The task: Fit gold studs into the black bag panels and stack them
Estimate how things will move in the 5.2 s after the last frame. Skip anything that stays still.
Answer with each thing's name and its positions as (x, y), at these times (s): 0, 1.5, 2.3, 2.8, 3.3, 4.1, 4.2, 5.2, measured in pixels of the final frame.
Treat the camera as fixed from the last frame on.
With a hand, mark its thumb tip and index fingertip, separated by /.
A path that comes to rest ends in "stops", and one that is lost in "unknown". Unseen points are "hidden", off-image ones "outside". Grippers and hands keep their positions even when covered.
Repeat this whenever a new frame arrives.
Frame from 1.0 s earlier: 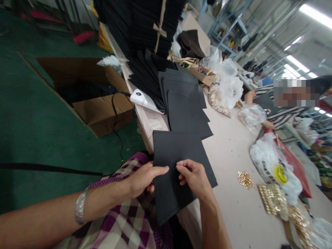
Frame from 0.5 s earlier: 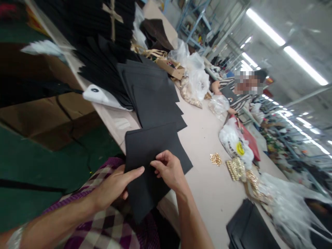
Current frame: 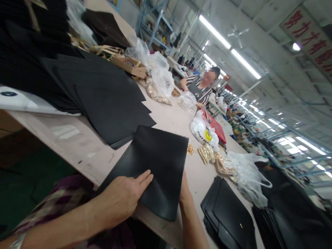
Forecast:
black bag panel: (153, 169) (152, 173) (151, 172) (153, 175) (179, 186) (226, 206) stops
left hand: (128, 196)/(152, 176) (139, 213)/(145, 191) (139, 207)/(148, 190) (142, 208)/(155, 196) (136, 207)/(145, 173) (120, 205)/(135, 170) (120, 204)/(134, 170) (92, 163)/(98, 156)
right hand: (170, 164)/(169, 162) (148, 181)/(147, 185) (148, 182)/(150, 181) (180, 183)/(180, 176) unknown

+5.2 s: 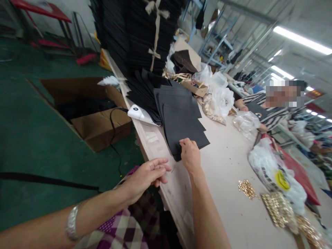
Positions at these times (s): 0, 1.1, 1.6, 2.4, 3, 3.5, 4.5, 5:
black bag panel: (186, 131) (177, 181) (182, 181) (215, 213) (208, 208) (205, 206) (200, 197) (205, 197)
gold stud: hidden hidden hidden hidden hidden (215, 214) (199, 208) (211, 215)
right hand: (184, 144)/(180, 144) (174, 175)/(174, 176) (178, 177)/(184, 176) (248, 199)/(242, 190) (246, 194)/(243, 191) (213, 210)/(212, 206) (200, 211)/(203, 215) (207, 207)/(212, 204)

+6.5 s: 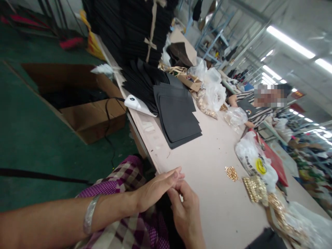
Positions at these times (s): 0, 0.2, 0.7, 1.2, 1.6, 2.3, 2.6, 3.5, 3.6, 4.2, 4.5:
black bag panel: (179, 119) (179, 119) (174, 139) (172, 169) (174, 166) (221, 176) (198, 183) (197, 180) (194, 181) (192, 178) (192, 177)
left hand: (176, 172)/(183, 169) (161, 146)/(170, 150) (153, 152)/(155, 156) (162, 166)/(163, 174) (164, 167)/(165, 172) (185, 181)/(208, 174) (176, 198)/(195, 190) (180, 209)/(193, 192) (181, 209)/(193, 191) (180, 208)/(192, 193) (180, 208)/(191, 194)
right hand: (171, 188)/(165, 189) (177, 145)/(174, 144) (177, 156)/(173, 159) (173, 171)/(173, 172) (171, 165)/(171, 168) unknown

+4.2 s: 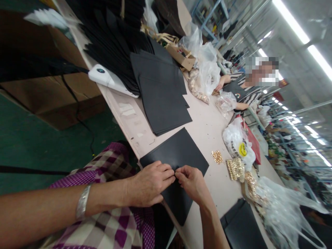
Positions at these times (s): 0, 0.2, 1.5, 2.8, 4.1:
black bag panel: (177, 167) (177, 167) (251, 248) hidden hidden
black bag panel: (164, 102) (164, 102) (164, 102) (164, 102) (160, 132)
left hand: (164, 197)/(177, 181) (164, 196)/(177, 182) (175, 161)/(187, 174) (147, 136)/(161, 137) (115, 104)/(119, 100)
right hand: (177, 173)/(175, 177) (177, 174)/(178, 173) (249, 243)/(251, 231) (149, 154)/(144, 153) (161, 139)/(159, 141)

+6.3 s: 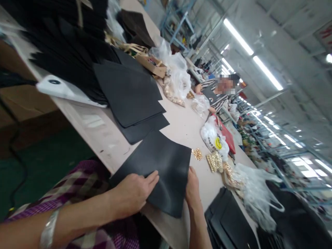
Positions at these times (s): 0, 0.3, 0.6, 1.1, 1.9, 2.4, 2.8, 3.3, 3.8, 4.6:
black bag panel: (158, 172) (156, 172) (156, 172) (156, 172) (157, 169) (154, 167) (153, 163) (194, 203) (232, 215) (232, 215)
gold stud: hidden hidden hidden (173, 165) (155, 177) (155, 175) (158, 175) (192, 215) hidden hidden
left hand: (141, 195)/(159, 178) (142, 199)/(159, 179) (143, 202)/(158, 180) (146, 207)/(155, 184) (146, 207)/(153, 186) (142, 196)/(154, 188) (143, 191)/(158, 192) (184, 234)/(185, 221) (156, 164)/(174, 176) (85, 124)/(111, 129)

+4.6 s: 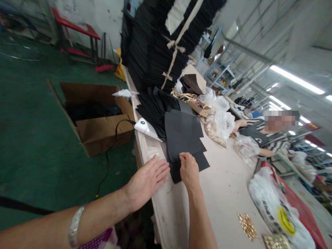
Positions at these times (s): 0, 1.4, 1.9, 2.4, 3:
black bag panel: (184, 135) (181, 197) (190, 214) (200, 233) (200, 231)
right hand: (183, 157)/(180, 157) (181, 191)/(180, 193) unknown

